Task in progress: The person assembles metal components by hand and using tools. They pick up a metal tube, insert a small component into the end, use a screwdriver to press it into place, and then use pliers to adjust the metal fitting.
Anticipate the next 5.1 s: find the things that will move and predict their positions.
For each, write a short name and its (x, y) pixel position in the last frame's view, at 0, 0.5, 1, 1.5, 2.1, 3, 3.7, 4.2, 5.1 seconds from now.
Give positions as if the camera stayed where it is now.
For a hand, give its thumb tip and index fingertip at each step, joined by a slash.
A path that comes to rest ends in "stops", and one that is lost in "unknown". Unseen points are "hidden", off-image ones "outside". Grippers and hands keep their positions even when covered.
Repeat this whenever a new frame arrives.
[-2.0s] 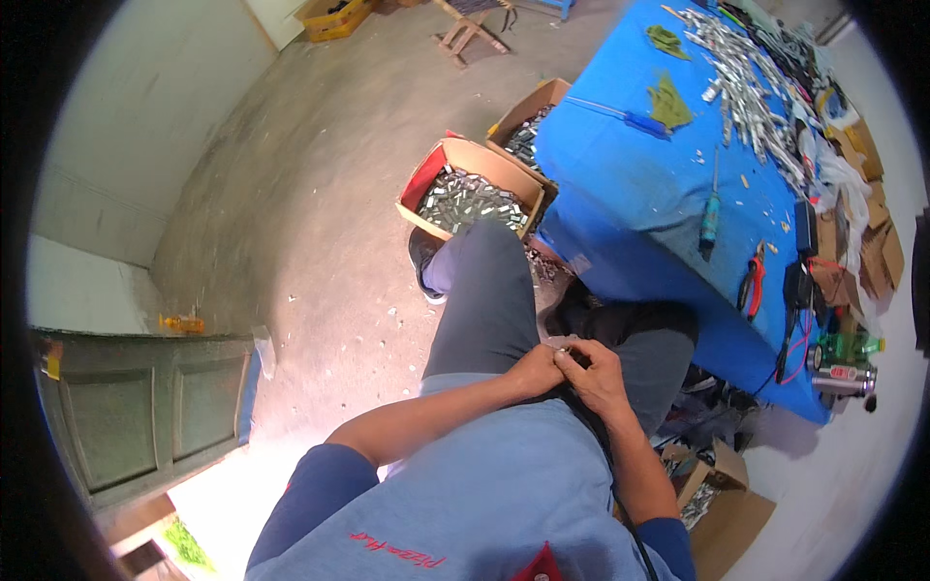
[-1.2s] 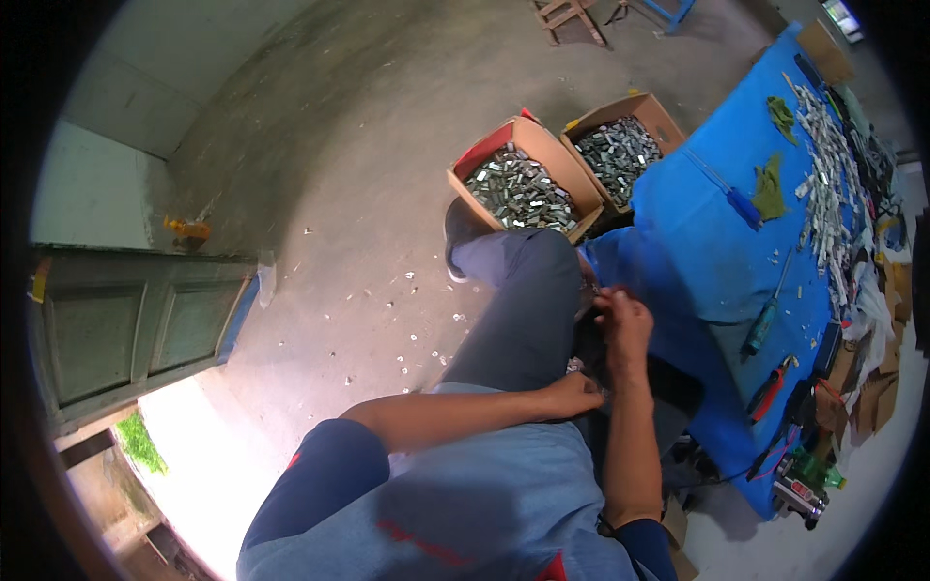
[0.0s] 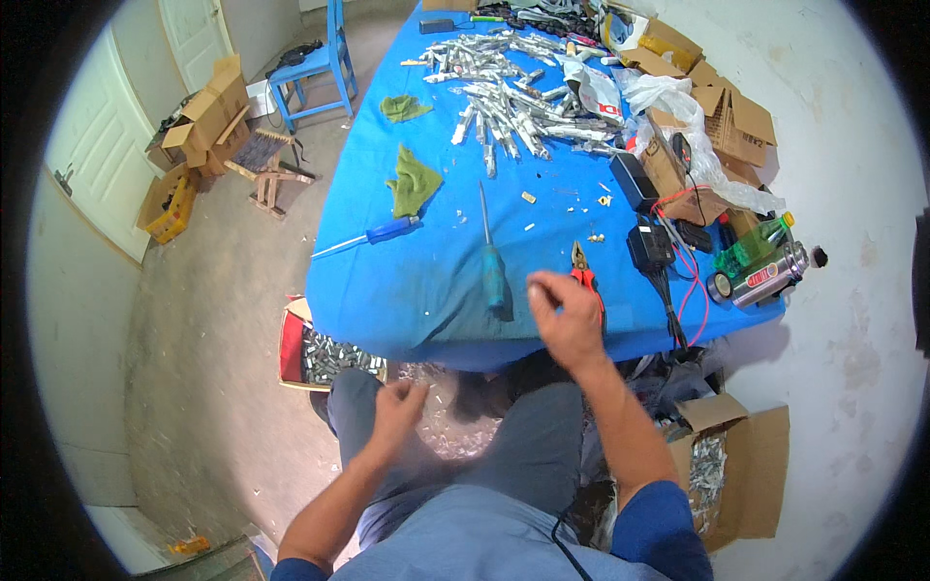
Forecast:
teal-handled screwdriver: (490, 248) (490, 248) (490, 248) (490, 248) (490, 248) (490, 245) (519, 259) (544, 379) (538, 367)
silver metal tube assembly: hidden hidden (521, 133) (546, 225) (489, 357) (459, 326) stops
left hand: (424, 385)/(422, 406) (430, 273)/(418, 287) (432, 299)/(428, 301) (412, 302)/(410, 287) (453, 350)/(458, 378) (452, 337)/(445, 367) (456, 337)/(453, 364) stops
right hand: (534, 292)/(532, 282) (526, 181)/(531, 172) (533, 155)/(533, 152) (595, 227)/(584, 223) (532, 325)/(521, 320) (494, 266)/(508, 252) (545, 289)/(542, 281) (579, 409)/(579, 381) (584, 403)/(570, 377)

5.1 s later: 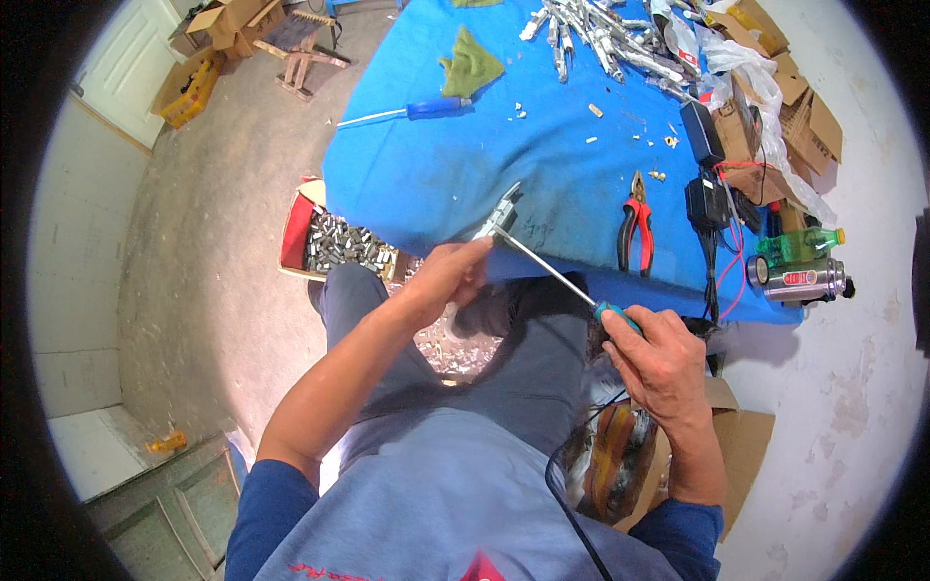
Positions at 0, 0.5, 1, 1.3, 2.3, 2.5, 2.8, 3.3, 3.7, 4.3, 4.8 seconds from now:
teal-handled screwdriver: (581, 295) (577, 284) (580, 269) (565, 285) (545, 298) (551, 300) (559, 292) (548, 287) (543, 290) (550, 274) (551, 280)
silver metal tube assembly: (490, 227) (486, 225) (484, 225) (482, 225) (475, 223) (476, 226) (477, 226) (474, 222) stops
left hand: (486, 236)/(475, 273) (501, 236)/(489, 275) (497, 238)/(480, 277) (495, 239)/(476, 278) (487, 239)/(481, 275) (486, 242)/(479, 277) (488, 240)/(476, 275) (491, 238)/(479, 271) (488, 238)/(470, 267) (481, 228)/(458, 259) (483, 234)/(471, 269)
right hand: (616, 348)/(611, 315) (612, 336)/(609, 301) (617, 305)/(613, 276) (599, 319)/(595, 300) (563, 337)/(565, 303) (576, 326)/(561, 304) (588, 321)/(572, 296) (572, 320)/(561, 296) (562, 322)/(556, 295) (582, 303)/(572, 276) (578, 313)/(565, 287)

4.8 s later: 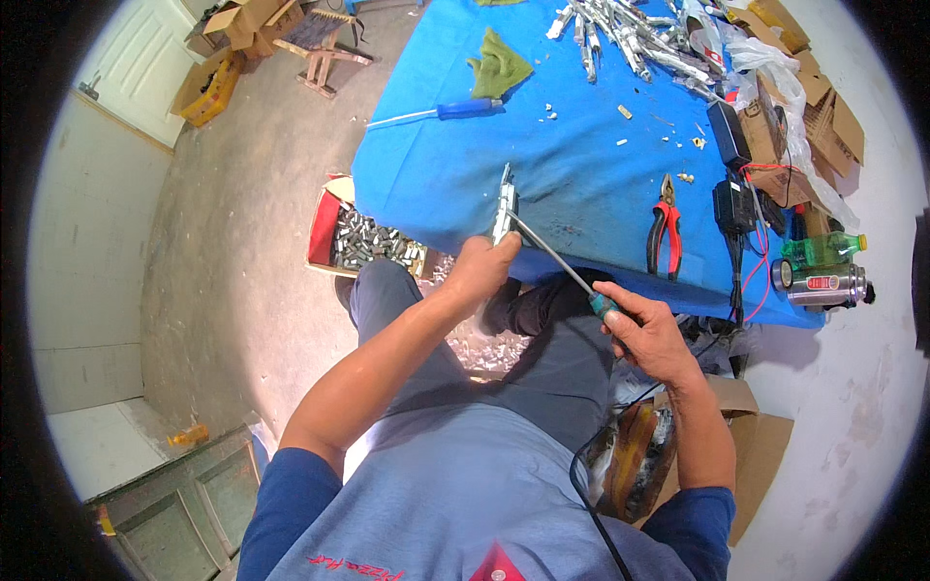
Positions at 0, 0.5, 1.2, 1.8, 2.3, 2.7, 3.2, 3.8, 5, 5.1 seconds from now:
teal-handled screwdriver: (583, 283) (563, 304) (578, 288) (574, 286) (573, 283) (565, 283) (572, 279) (566, 276) (570, 275) (560, 281)
silver metal tube assembly: (503, 219) (498, 220) (501, 222) (499, 220) (496, 221) (498, 217) (497, 216) (496, 215) (465, 223) (462, 222)
right hand: (608, 316)/(596, 289) (578, 331)/(572, 303) (599, 329)/(600, 289) (600, 317)/(592, 292) (600, 312)/(589, 290) (582, 324)/(583, 287) (601, 306)/(586, 284) (586, 323)/(579, 282) (589, 319)/(585, 283) (583, 319)/(578, 285)

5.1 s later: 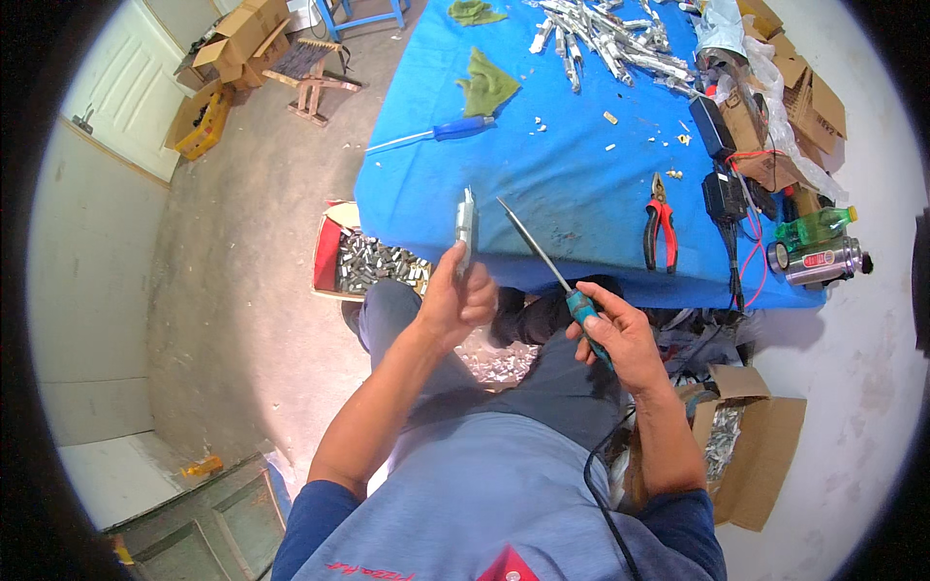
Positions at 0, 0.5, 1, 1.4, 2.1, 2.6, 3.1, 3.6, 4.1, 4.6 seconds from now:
teal-handled screwdriver: (564, 285) (533, 241) (500, 213) (524, 173) (436, 160) (489, 173) (506, 182) (495, 178) (518, 154) (529, 175)
silver metal tube assembly: (465, 237) (475, 241) (487, 251) (493, 231) (445, 240) (506, 213) (544, 220) (541, 208) (537, 206) (535, 199)
left hand: (458, 242)/(466, 288) (465, 239)/(479, 292) (478, 261)/(524, 285) (473, 246)/(501, 289) (460, 266)/(467, 280) (434, 264)/(432, 288) (482, 201)/(468, 216) (506, 214)/(484, 206) (501, 208)/(483, 207) (495, 201)/(477, 205)
right hand: (588, 318)/(581, 287) (534, 294)/(542, 274) (496, 258)/(501, 241) (529, 223)/(525, 203) (432, 208)/(465, 183) (511, 218)/(520, 191) (556, 220)/(542, 195) (544, 205)/(529, 205) (549, 186)/(549, 172) (561, 215)/(565, 191)

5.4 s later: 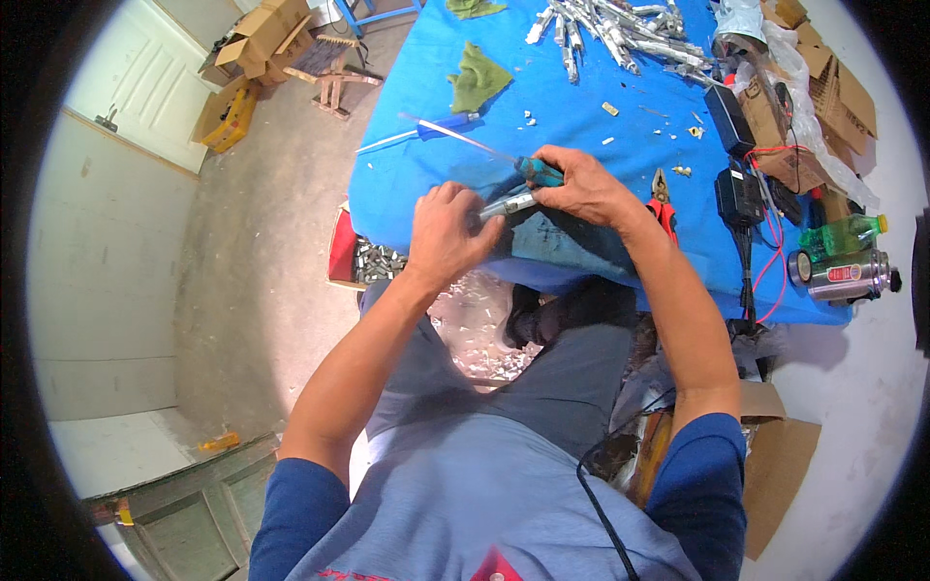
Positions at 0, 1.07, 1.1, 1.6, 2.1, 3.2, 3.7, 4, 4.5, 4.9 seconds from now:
teal-handled screwdriver: (503, 155) (606, 282) (607, 284) (607, 282) (611, 272) (609, 267) (601, 266) (612, 256) (611, 262) (609, 263)
silver metal tube assembly: (507, 206) (511, 216) (510, 217) (511, 221) stops
left hand: (497, 221)/(478, 210) (502, 238)/(487, 220) (502, 238)/(487, 220) (502, 241)/(488, 225) (505, 243)/(490, 224) stops
right hand: (538, 193)/(534, 173) (639, 330)/(639, 296) (639, 330)/(638, 297) (643, 324)/(639, 293) (655, 313)/(642, 283) (655, 305)/(642, 277) (649, 301)/(634, 271) (659, 291)/(643, 264) stops

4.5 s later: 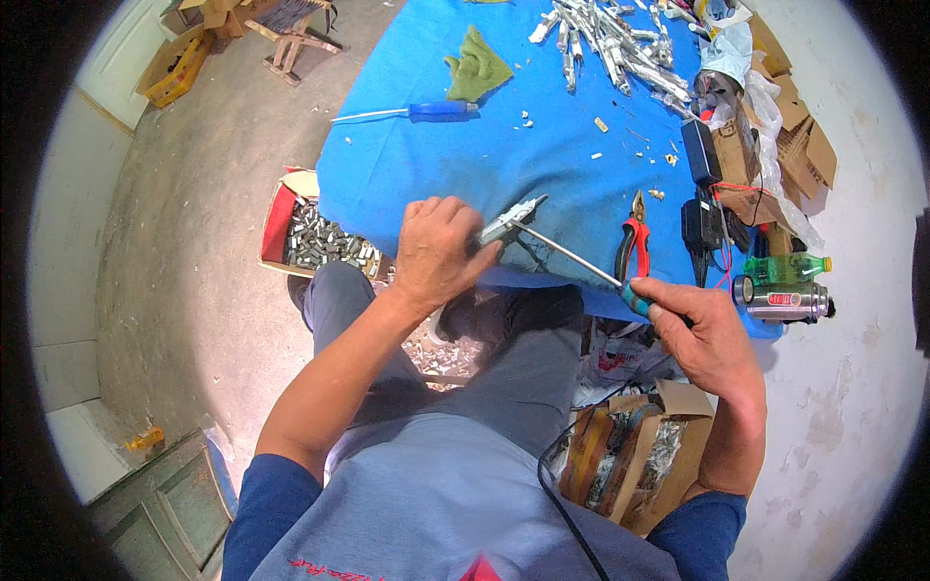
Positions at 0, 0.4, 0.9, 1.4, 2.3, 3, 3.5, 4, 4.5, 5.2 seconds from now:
teal-handled screwdriver: (610, 279) (610, 280) (611, 280) (596, 273) (582, 293) (578, 293) (572, 291) (564, 301) (560, 235) (530, 204)
silver metal tube assembly: (500, 225) (499, 226) (500, 226) (496, 221) (493, 219) (492, 220) (488, 224) (491, 228) (496, 228) (516, 245)
left hand: (491, 247)/(475, 226) (495, 248)/(475, 228) (492, 249)/(475, 229) (491, 246)/(474, 229) (488, 239)/(472, 221) (489, 238)/(472, 222) (488, 242)/(471, 227) (485, 245)/(469, 231) (500, 246)/(479, 234) (469, 272)/(456, 252)
right hand: (655, 313)/(640, 288) (656, 315)/(640, 290) (658, 314)/(642, 290) (640, 305)/(626, 281) (614, 337)/(611, 308) (607, 336)/(607, 310) (604, 326)/(597, 306) (593, 327)/(582, 306) (539, 279)/(548, 271) (534, 263)/(519, 245)

